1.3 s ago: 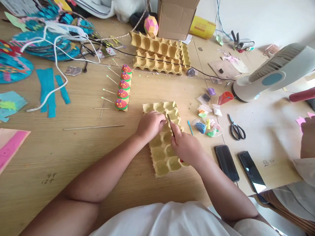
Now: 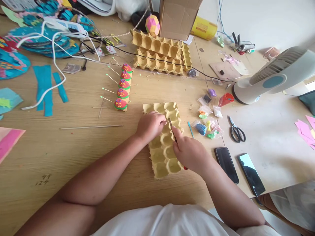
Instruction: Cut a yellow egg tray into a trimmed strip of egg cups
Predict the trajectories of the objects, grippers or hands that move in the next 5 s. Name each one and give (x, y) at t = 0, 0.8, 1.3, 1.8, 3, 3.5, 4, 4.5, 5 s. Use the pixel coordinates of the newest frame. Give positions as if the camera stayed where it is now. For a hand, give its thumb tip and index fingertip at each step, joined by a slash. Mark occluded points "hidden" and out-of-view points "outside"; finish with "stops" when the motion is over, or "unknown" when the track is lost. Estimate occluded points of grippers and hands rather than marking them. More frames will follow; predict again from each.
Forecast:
right hand: (175, 141)/(174, 129) (176, 139)/(174, 126) (176, 137)/(175, 125) (176, 136)/(174, 125) (175, 140)/(174, 125) (175, 145)/(175, 128) (175, 145)/(174, 129) (178, 150)/(176, 134) (179, 147)/(178, 130)

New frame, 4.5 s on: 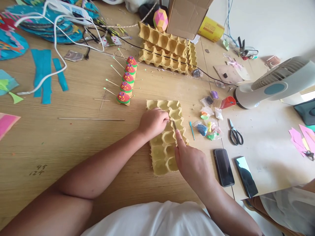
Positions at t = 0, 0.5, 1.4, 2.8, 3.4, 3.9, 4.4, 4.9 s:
red-handled utility knife: (176, 131) (178, 132) (175, 128) (173, 124) (175, 129) (176, 132) (179, 130) (176, 128)
right hand: (179, 149)/(178, 132) (181, 145)/(180, 129) (177, 142)/(177, 125) (176, 140)/(176, 124) (178, 146)/(178, 129) (182, 150)/(180, 131) (183, 144)/(181, 127) (181, 144)/(180, 126)

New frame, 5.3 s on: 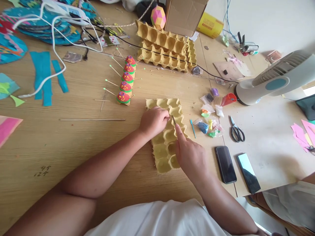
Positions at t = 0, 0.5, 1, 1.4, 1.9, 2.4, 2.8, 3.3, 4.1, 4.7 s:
red-handled utility knife: (175, 126) (175, 125) (178, 128) (177, 129) (176, 127) (176, 125) (174, 122) (176, 128) (177, 130) (182, 133)
right hand: (180, 143)/(178, 126) (178, 140)/(178, 123) (180, 136)/(182, 133) (179, 135)/(182, 137) (179, 136)/(181, 136) (179, 134)/(181, 136) (178, 135)/(180, 136) (178, 136)/(179, 136) (181, 140)/(182, 141) (184, 141)/(187, 142)

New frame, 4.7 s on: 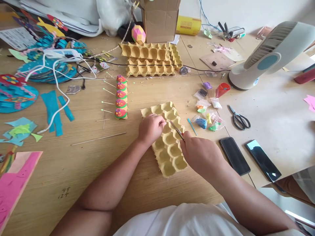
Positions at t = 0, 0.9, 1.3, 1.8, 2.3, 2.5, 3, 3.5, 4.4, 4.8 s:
red-handled utility knife: (179, 133) (176, 131) (173, 129) (173, 129) (173, 129) (172, 127) (173, 130) (172, 128) (170, 124) (179, 131)
right hand: (183, 141)/(186, 141) (181, 139)/(183, 140) (179, 138)/(182, 139) (179, 138)/(181, 138) (179, 138)/(180, 138) (181, 140)/(180, 138) (179, 139)/(179, 139) (178, 137)/(179, 136) (178, 137)/(177, 135) (183, 140)/(186, 139)

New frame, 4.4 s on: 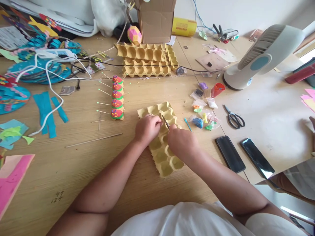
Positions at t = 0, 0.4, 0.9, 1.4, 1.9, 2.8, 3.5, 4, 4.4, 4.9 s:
red-handled utility knife: (167, 125) (176, 131) (174, 132) (174, 132) (173, 131) (172, 130) (174, 128) (173, 130) (176, 131) (173, 130)
right hand: (175, 137)/(174, 135) (180, 140)/(183, 139) (178, 140)/(181, 139) (178, 140)/(181, 140) (177, 139)/(181, 140) (177, 139)/(179, 139) (182, 138)/(182, 138) (183, 141)/(182, 138) (180, 138)/(184, 138) (177, 138)/(182, 136)

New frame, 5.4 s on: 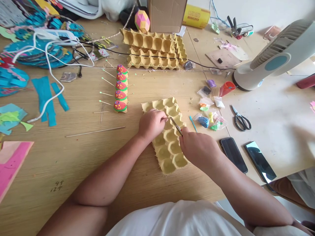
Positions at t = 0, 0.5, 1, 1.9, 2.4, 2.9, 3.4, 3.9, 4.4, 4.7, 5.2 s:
red-handled utility knife: (178, 128) (178, 128) (177, 127) (173, 123) (174, 125) (173, 123) (170, 119) (174, 125) (174, 125) (177, 128) (181, 129)
right hand: (182, 136)/(186, 137) (183, 137)/(187, 137) (181, 135)/(185, 137) (181, 134)/(181, 134) (181, 134)/(181, 133) (181, 135)/(179, 132) (179, 134)/(178, 131) (182, 136)/(179, 133) (182, 137)/(180, 134) (181, 136)/(184, 135) (185, 140)/(181, 127)

